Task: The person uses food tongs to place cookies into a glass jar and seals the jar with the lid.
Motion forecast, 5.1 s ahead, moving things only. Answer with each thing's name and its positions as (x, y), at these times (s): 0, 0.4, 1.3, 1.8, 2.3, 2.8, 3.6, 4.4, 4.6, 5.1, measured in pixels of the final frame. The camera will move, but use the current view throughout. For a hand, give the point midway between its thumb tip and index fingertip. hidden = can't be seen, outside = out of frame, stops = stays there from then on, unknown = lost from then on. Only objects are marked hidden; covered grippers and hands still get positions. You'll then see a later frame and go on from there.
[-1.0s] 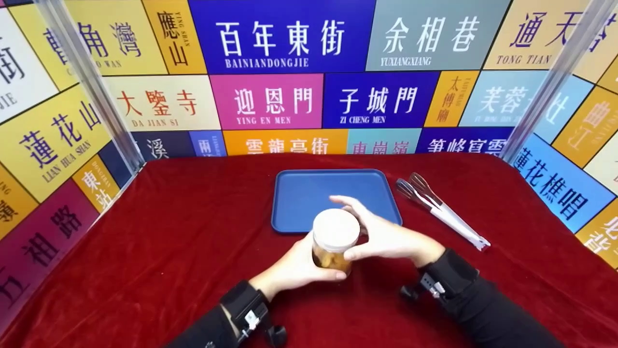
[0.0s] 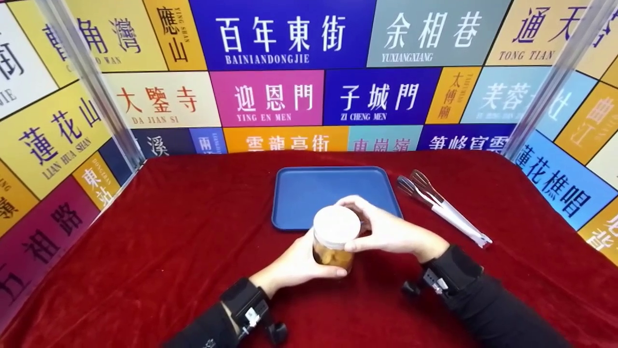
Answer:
glass jar of cookies: (334, 250) (334, 250) (334, 250) (334, 250) (334, 249) (334, 250) hidden (332, 246) (319, 223) (263, 193)
white round jar lid: (337, 224) (337, 224) (336, 225) (336, 225) (337, 224) (337, 225) (337, 224) (335, 221) (316, 200) (260, 172)
right hand: (345, 223) (344, 219) (343, 223) (343, 225) (339, 224) (338, 227) (339, 228) (338, 225) (342, 218) (352, 209)

